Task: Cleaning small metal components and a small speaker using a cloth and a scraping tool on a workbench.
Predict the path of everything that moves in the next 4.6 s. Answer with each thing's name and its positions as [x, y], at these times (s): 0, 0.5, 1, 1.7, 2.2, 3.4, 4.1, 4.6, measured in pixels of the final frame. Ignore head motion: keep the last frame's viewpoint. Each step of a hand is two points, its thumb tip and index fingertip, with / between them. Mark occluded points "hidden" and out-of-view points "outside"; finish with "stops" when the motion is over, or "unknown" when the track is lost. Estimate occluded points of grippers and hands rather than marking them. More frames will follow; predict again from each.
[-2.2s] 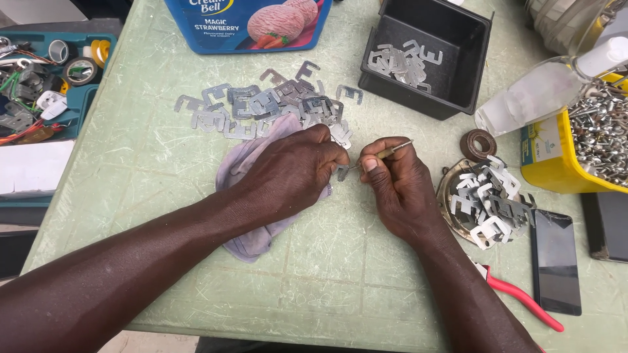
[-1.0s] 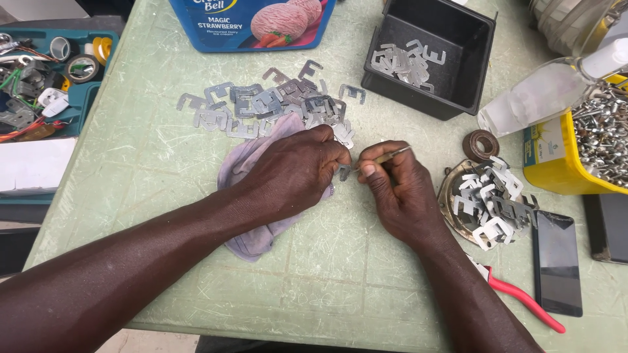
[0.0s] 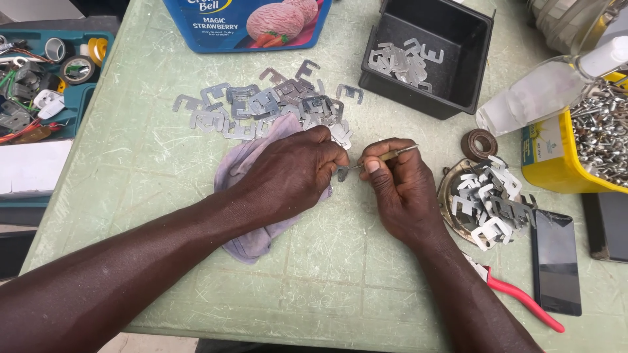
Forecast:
small thin scraping tool: [389, 155] [384, 157] [384, 159] [377, 161] [373, 165] [387, 158] [381, 164] [379, 163]
right hand: [375, 161]/[372, 156] [369, 163]/[368, 157] [368, 163]/[368, 158] [362, 167]/[361, 165] [358, 172]/[356, 169] [372, 161]/[368, 158] [365, 168]/[363, 164] [363, 168]/[362, 164]

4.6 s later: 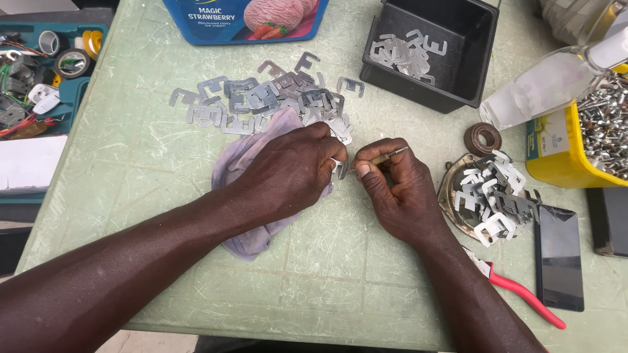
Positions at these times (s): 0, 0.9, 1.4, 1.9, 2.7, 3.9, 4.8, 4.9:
light purple cloth: [247, 181] [247, 181] [247, 181] [247, 181] [247, 181] [314, 203] [316, 211] [315, 208]
small thin scraping tool: [381, 159] [390, 153] [385, 154] [383, 156] [373, 153] [367, 161] [376, 163] [377, 163]
E-shaped metal plate: [339, 168] [341, 168] [340, 169] [339, 168] [345, 160] [345, 167] [359, 175] [358, 172]
left hand: [329, 160]/[335, 166] [331, 160]/[337, 165] [331, 162]/[335, 167] [330, 162]/[336, 166] [332, 162]/[345, 156] [337, 165]/[342, 152] [355, 164]/[345, 166] [347, 156]/[330, 173]
right hand: [365, 164]/[363, 159] [374, 157]/[372, 152] [370, 159]/[368, 155] [368, 161]/[367, 157] [363, 162]/[355, 155] [357, 167]/[351, 175] [358, 179]/[348, 170] [362, 178]/[350, 168]

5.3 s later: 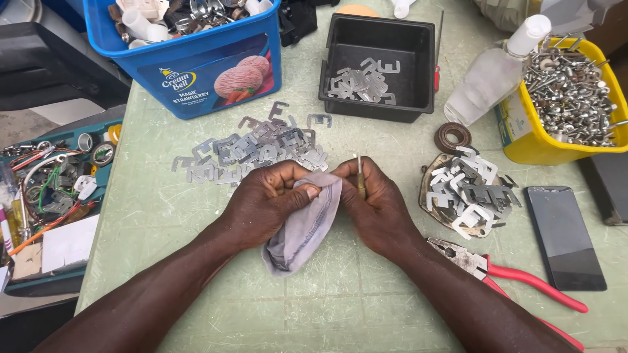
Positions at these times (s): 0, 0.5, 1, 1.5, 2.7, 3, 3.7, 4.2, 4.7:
light purple cloth: [305, 225] [294, 216] [302, 227] [298, 217] [299, 207] [300, 217] [304, 222] stops
small thin scraping tool: [360, 178] [350, 191] hidden hidden [354, 221] stops
E-shaped metal plate: [326, 184] [322, 172] [323, 184] [327, 180] [337, 183] [320, 187] [348, 196] [330, 187] [346, 189]
left hand: [316, 189]/[319, 190] [301, 179]/[314, 172] [305, 195]/[324, 170] [304, 173]/[311, 181] [302, 166]/[304, 182] [297, 177]/[305, 188] [314, 185]/[312, 188] [298, 175]/[303, 193] [302, 176]/[301, 206]
right hand: [339, 175]/[332, 177] [343, 192]/[355, 177] [330, 191]/[333, 186] [332, 185]/[328, 184] [347, 180]/[337, 169] [337, 185]/[326, 186] [326, 193]/[322, 197] [337, 185]/[325, 177] [334, 192]/[332, 183]

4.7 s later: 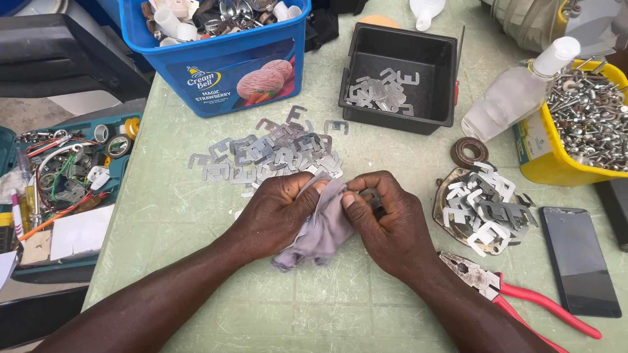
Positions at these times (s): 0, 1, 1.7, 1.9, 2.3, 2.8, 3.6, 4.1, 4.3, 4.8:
light purple cloth: [319, 227] [324, 226] [322, 234] [328, 220] [332, 239] [320, 210] [329, 227] [320, 241] [321, 241] [313, 235]
E-shaped metal plate: [363, 198] [365, 197] [347, 197] [360, 203] [359, 198] [349, 191] [347, 185] [353, 193] [353, 190] [347, 206]
left hand: [321, 182]/[318, 212] [324, 191]/[328, 206] [324, 179]/[346, 206] [351, 226]/[355, 197] [326, 236]/[350, 212] [301, 172]/[326, 191] [335, 196]/[339, 195] [330, 198]/[316, 220] [329, 198]/[320, 216] [326, 193]/[321, 206]
right hand: [351, 200]/[349, 191] [355, 195]/[350, 186] [336, 209]/[343, 200] [337, 210]/[344, 204] [338, 207]/[349, 194] [366, 189]/[367, 195] [351, 194]/[347, 203] [348, 202]/[349, 211] [353, 198]/[352, 209] [338, 208]/[341, 225]

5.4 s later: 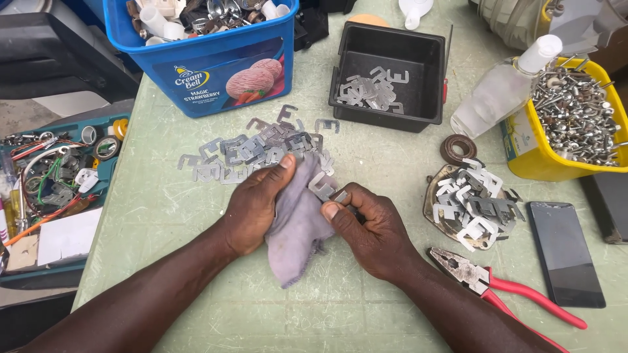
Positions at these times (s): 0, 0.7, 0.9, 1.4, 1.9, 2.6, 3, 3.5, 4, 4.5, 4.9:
light purple cloth: [298, 224] [307, 219] [318, 226] [322, 255] [312, 237] [307, 230] [311, 247] [311, 256] [314, 256] [302, 213] [308, 227]
E-shaped metal plate: [326, 188] [344, 174] [362, 164] [331, 177] [354, 180] [335, 201] [334, 195] [334, 195] [334, 196] [443, 196] [479, 175]
left hand: [292, 153]/[311, 188] [313, 171]/[321, 202] [315, 181]/[336, 218] [345, 210]/[349, 218] [345, 203]/[338, 214] [312, 178]/[319, 207] [332, 211]/[337, 217] [333, 218]/[328, 230] [338, 229]/[331, 243] [299, 171]/[322, 183] [317, 185]/[316, 230]
right hand: [334, 204]/[331, 223] [352, 186]/[343, 196] [370, 176]/[362, 186] [340, 190]/[330, 190] [359, 185]/[370, 186] [346, 185]/[339, 187] [338, 187]/[335, 192] [339, 203]/[332, 199] [343, 203]/[342, 215] [454, 185]/[461, 197] [488, 181]/[490, 183]

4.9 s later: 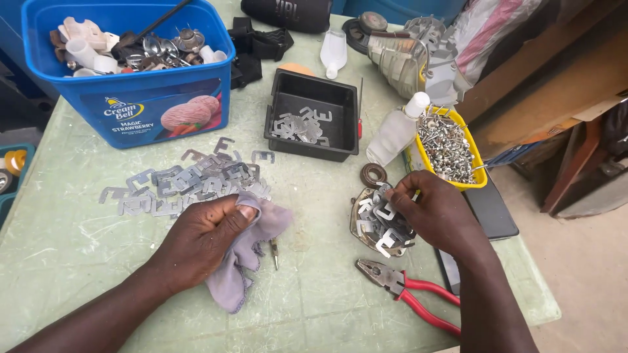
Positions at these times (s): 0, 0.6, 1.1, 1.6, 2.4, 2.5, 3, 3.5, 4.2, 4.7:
light purple cloth: [247, 247] [247, 253] [257, 253] [255, 259] [247, 270] [248, 270] [245, 234] [275, 173] [275, 198] [274, 180]
black plastic tray: [313, 115] [311, 114] [305, 115] [273, 161] [235, 174] [242, 171] [298, 135] [252, 162] [241, 178] [242, 190]
small bunch of E-shaped metal plates: [300, 126] [300, 126] [294, 129] [266, 174] hidden hidden hidden hidden hidden hidden
left hand: [255, 207]/[255, 250] [259, 218]/[229, 239] [268, 229]/[236, 248] [272, 237]/[265, 252] [275, 243]/[245, 253] [275, 244]/[243, 255] [229, 195]/[259, 196] [281, 216]/[281, 207] [296, 228]/[290, 232] [293, 207]/[291, 186]
right hand: [393, 198]/[395, 200] [349, 131]/[365, 130] [348, 144]/[359, 143] [334, 195]/[348, 200] [326, 192]/[332, 187] [326, 187]/[339, 186] [346, 169]/[362, 181] [303, 232]/[324, 229] [304, 227]/[321, 234] [296, 241]/[320, 242]

